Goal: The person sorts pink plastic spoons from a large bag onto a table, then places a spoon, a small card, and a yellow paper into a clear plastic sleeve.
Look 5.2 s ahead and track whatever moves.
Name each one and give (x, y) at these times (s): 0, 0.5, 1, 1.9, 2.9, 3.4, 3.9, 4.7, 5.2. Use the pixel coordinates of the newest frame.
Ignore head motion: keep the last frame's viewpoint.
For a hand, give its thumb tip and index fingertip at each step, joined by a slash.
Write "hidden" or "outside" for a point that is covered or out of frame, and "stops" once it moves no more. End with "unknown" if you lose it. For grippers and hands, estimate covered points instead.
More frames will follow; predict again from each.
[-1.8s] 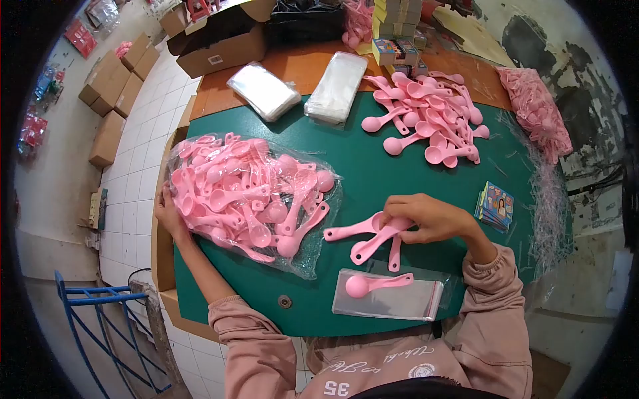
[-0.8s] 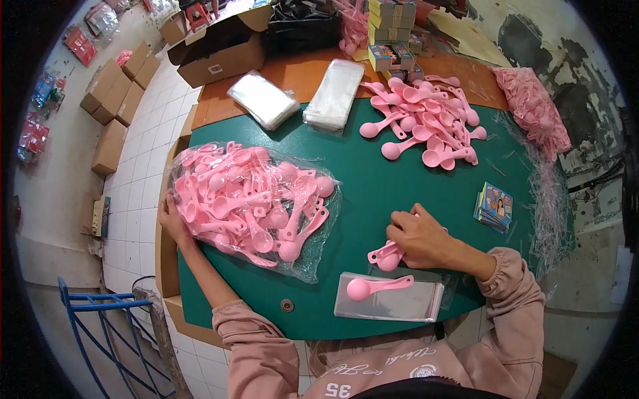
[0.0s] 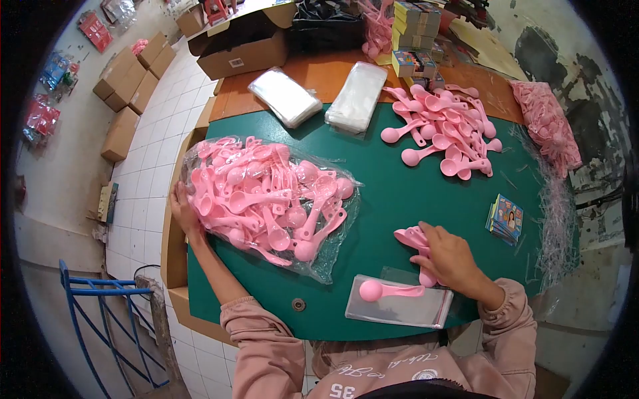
large clear plastic bag of pink spoons: (266, 201) (270, 196) (275, 198) (275, 191) stops
bunch of pink spoons: (417, 244) (446, 114) hidden hidden hidden hidden hidden hidden hidden
bunch of pink spoons: hidden hidden hidden (418, 211) (409, 179) (407, 171) (383, 223) (372, 214) (366, 254)
left hand: (180, 183)/(183, 180) (185, 162)/(195, 157) (175, 175)/(164, 170) (213, 174)/(207, 168) (208, 175)/(206, 175) (207, 174)/(209, 172) stops
right hand: (423, 257)/(424, 230) (462, 131)/(465, 117) (380, 214)/(366, 194) (432, 218)/(423, 209) (427, 187)/(427, 174) (420, 195)/(422, 181) (385, 240)/(381, 209) (382, 230)/(380, 209) (383, 260)/(358, 233)

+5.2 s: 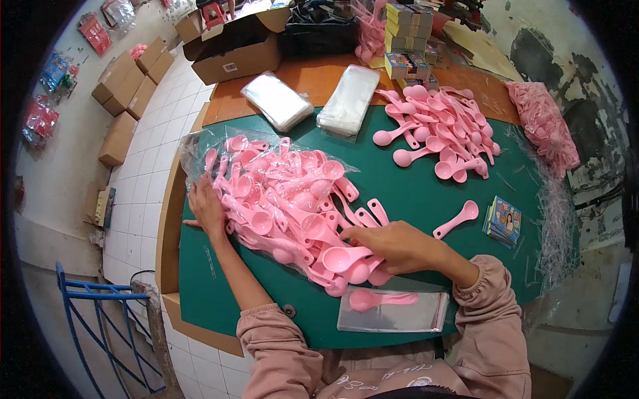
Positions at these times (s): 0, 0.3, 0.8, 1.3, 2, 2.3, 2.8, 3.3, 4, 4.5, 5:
bunch of pink spoons: (357, 259) (378, 256) (437, 105) hidden hidden hidden hidden hidden hidden hidden hidden
pink plastic spoon: (458, 218) (458, 218) (458, 218) (458, 218) (458, 218) (458, 218) (458, 218) (435, 221) hidden hidden hidden
bunch of pink spoons: hidden hidden (386, 230) (378, 209) (406, 280) (396, 312) (442, 134) hidden hidden hidden hidden
pink plastic spoon: (401, 261) (401, 261) (401, 261) (401, 261) (413, 289) hidden hidden hidden hidden hidden hidden
bunch of pink spoons: hidden hidden hidden hidden hidden hidden hidden hidden (344, 211) (408, 185) hidden
right hand: (375, 266)/(349, 238) (391, 269)/(364, 229) (438, 122)/(441, 96) (388, 226)/(388, 201) (412, 273)/(411, 263) (404, 302)/(398, 292) (451, 152)/(446, 132) (441, 231)/(434, 217) (352, 232)/(353, 199) (431, 200)/(424, 186) (353, 210)/(331, 196)

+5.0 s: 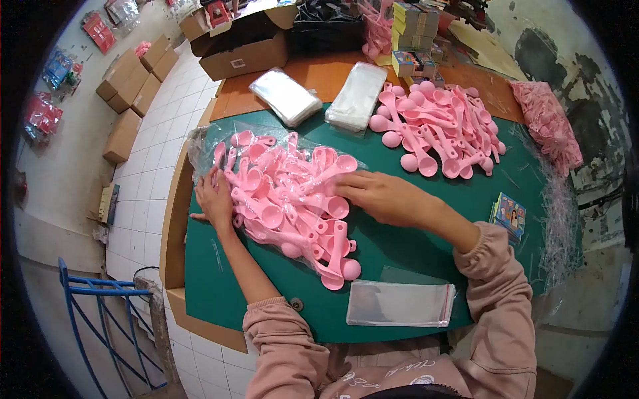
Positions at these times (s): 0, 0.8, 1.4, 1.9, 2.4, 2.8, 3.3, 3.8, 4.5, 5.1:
bunch of pink spoons: hidden (390, 227) (395, 215) (388, 211) (380, 212) (436, 98) hidden hidden hidden hidden
pink plastic spoon: hidden hidden hidden hidden hidden (385, 188) (385, 188) (378, 201) hidden hidden
pair of pink spoons: hidden hidden hidden hidden hidden (395, 250) (395, 250) (395, 250) (371, 246) hidden
right hand: (362, 203)/(341, 189) (414, 234)/(390, 222) (406, 243)/(400, 190) (385, 219)/(395, 198) (403, 211)/(395, 190) (439, 118)/(439, 115) (423, 113)/(418, 89) (394, 204)/(380, 189) (388, 255)/(386, 237) (458, 104)/(459, 92)

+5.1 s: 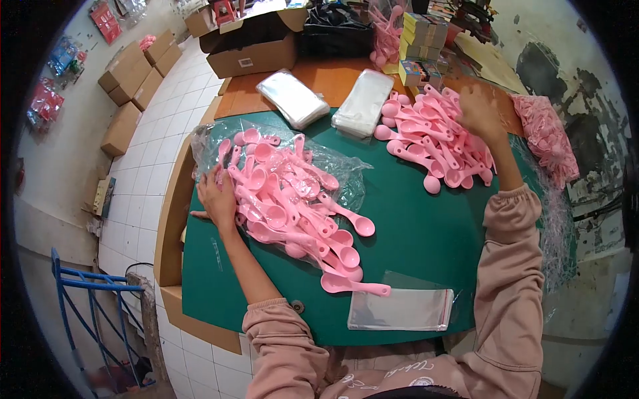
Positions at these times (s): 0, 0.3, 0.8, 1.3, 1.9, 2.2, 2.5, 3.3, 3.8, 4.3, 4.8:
pink plastic spoon: hidden hidden (473, 209) (473, 206) (485, 184) stops
pile of pink spoons: (439, 136) (439, 136) (439, 136) (439, 136) (446, 127) stops
bunch of pink spoons: hidden hidden (363, 233) (400, 243) (400, 243) (400, 243) (386, 245) (400, 247) (415, 226) (425, 196) (474, 123)
right hand: (463, 116)/(465, 104) (352, 245)/(327, 218) (386, 258)/(367, 240) (469, 212)/(474, 194) (434, 158)/(440, 133) (454, 162)/(457, 138) (397, 258)/(385, 223) (403, 265)/(401, 250) (410, 236)/(402, 232) (425, 193)/(413, 198) (473, 122)/(474, 120)

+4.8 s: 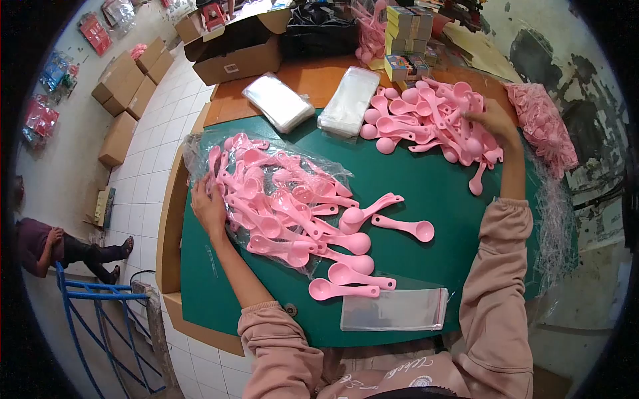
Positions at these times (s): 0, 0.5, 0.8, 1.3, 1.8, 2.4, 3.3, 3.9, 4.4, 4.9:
bunch of pink spoons: (373, 211) (373, 211) (366, 216) (369, 213) (353, 265) (424, 150) hidden hidden hidden hidden
bunch of pink spoons: hidden hidden hidden (341, 248) (341, 248) (341, 248) (350, 236) (340, 274) hidden hidden
pink plastic spoon: (340, 290) (340, 290) (340, 290) (340, 290) (340, 290) (340, 290) (340, 290) (340, 274) hidden hidden
right hand: (462, 115)/(464, 113) (468, 113)/(477, 91) (393, 225)/(374, 201) (393, 232)/(393, 218) (371, 284)/(376, 262) (437, 165)/(436, 157) (372, 245)/(368, 224) (366, 276)/(364, 261) (373, 212)/(360, 192) (339, 251)/(322, 226)

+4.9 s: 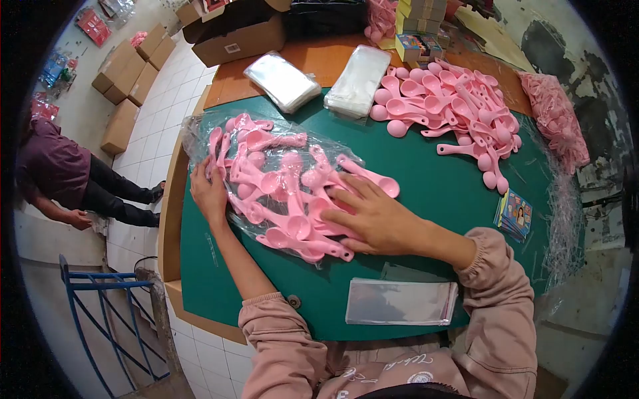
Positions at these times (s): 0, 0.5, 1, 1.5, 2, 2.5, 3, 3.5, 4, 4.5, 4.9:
bunch of pink spoons: hidden (407, 204) (418, 199) (417, 182) stops
left hand: (215, 167)/(208, 158) (214, 168)/(207, 157) (215, 167)/(208, 158) (215, 166)/(208, 157) (212, 167)/(205, 158) (382, 355)/(399, 347) (419, 341)/(419, 321) (404, 334)/(403, 317) (391, 329)/(389, 313) (380, 325)/(379, 311) (374, 325)/(373, 311)
right hand: (346, 240)/(328, 213) (415, 234)/(403, 189) (430, 214)/(415, 189) (422, 201)/(416, 174) (466, 350)/(460, 346) (449, 364)/(440, 361) (440, 351)/(437, 347) (429, 354)/(427, 349) (434, 344)/(431, 340) (443, 339)/(441, 334) (427, 340)/(432, 337)

